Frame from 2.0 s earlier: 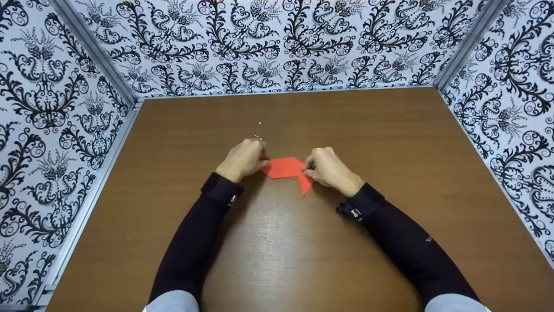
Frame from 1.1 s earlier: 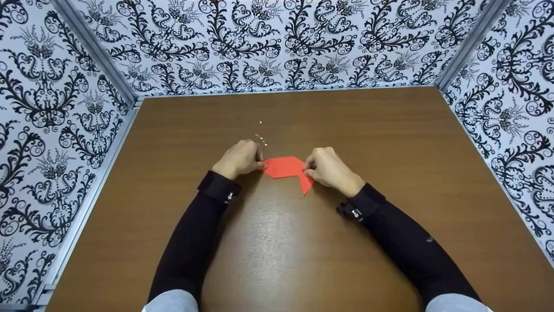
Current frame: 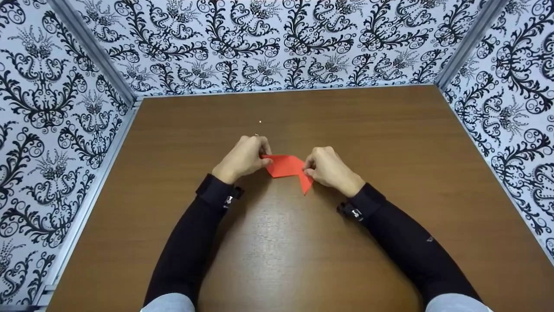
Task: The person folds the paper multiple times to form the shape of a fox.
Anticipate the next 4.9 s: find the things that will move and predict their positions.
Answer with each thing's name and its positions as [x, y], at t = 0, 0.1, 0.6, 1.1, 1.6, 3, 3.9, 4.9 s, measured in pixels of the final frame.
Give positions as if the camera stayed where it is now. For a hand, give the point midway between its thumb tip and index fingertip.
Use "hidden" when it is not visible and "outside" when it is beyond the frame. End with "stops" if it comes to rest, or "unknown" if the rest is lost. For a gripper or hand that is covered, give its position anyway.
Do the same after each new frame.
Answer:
red origami paper: [290, 168] [290, 168] [298, 170] [299, 172] [300, 174] [299, 176] [298, 178] [295, 177]
left hand: [272, 162] [273, 163] [286, 176] [291, 182] [294, 185] [295, 185] [295, 186] [292, 163]

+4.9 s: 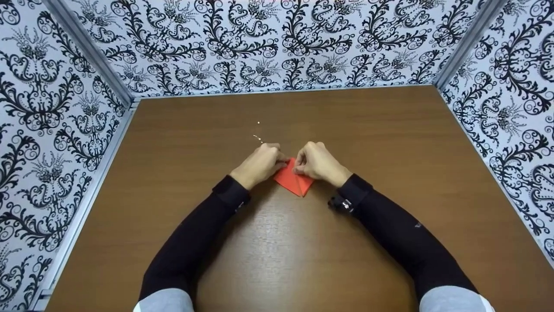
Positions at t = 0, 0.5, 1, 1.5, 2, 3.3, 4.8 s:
left hand: [291, 165] [290, 164] [287, 168] [278, 173] [279, 180] [270, 186] [299, 200]

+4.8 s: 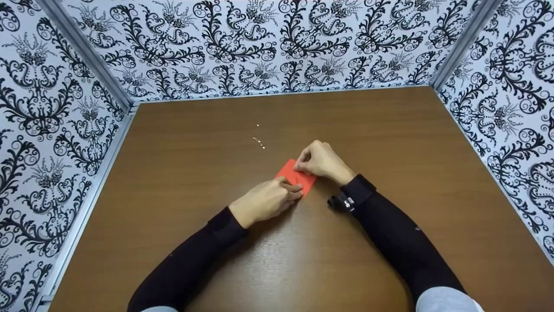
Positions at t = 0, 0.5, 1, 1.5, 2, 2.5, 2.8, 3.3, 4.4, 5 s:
red origami paper: [297, 177] [299, 177] [298, 176] [299, 175] [298, 162] [296, 148] [296, 140] [292, 139] [291, 158] [290, 164]
left hand: [300, 201] [300, 202] [300, 202] [300, 200] [290, 179] [277, 166] [272, 161] [265, 157] stops
right hand: [297, 170] [295, 162] [293, 162] [296, 160] [300, 144] [299, 130] [300, 124] [298, 131] [298, 175] [301, 170]

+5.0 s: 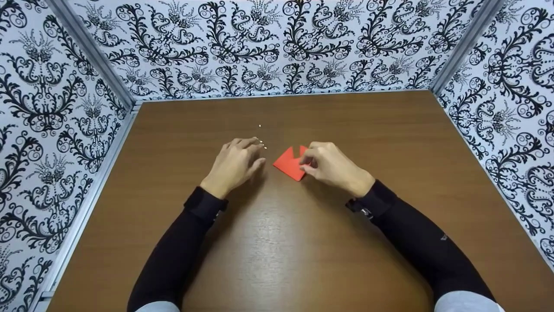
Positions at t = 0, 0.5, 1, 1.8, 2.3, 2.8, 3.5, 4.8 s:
left hand: [264, 155] [283, 174] [291, 187] stops
right hand: [303, 170] [305, 158] [305, 160] [304, 177] [303, 177] [313, 166] [320, 159] [304, 174]

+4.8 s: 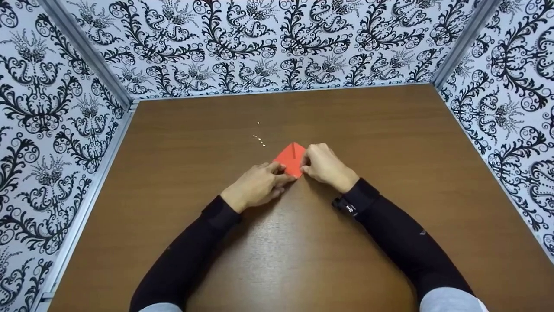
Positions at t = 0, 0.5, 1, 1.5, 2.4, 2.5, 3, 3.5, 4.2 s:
left hand: [291, 187] [291, 184] [296, 177] [297, 177] [289, 174] [286, 172] [276, 165] [271, 161] [269, 155]

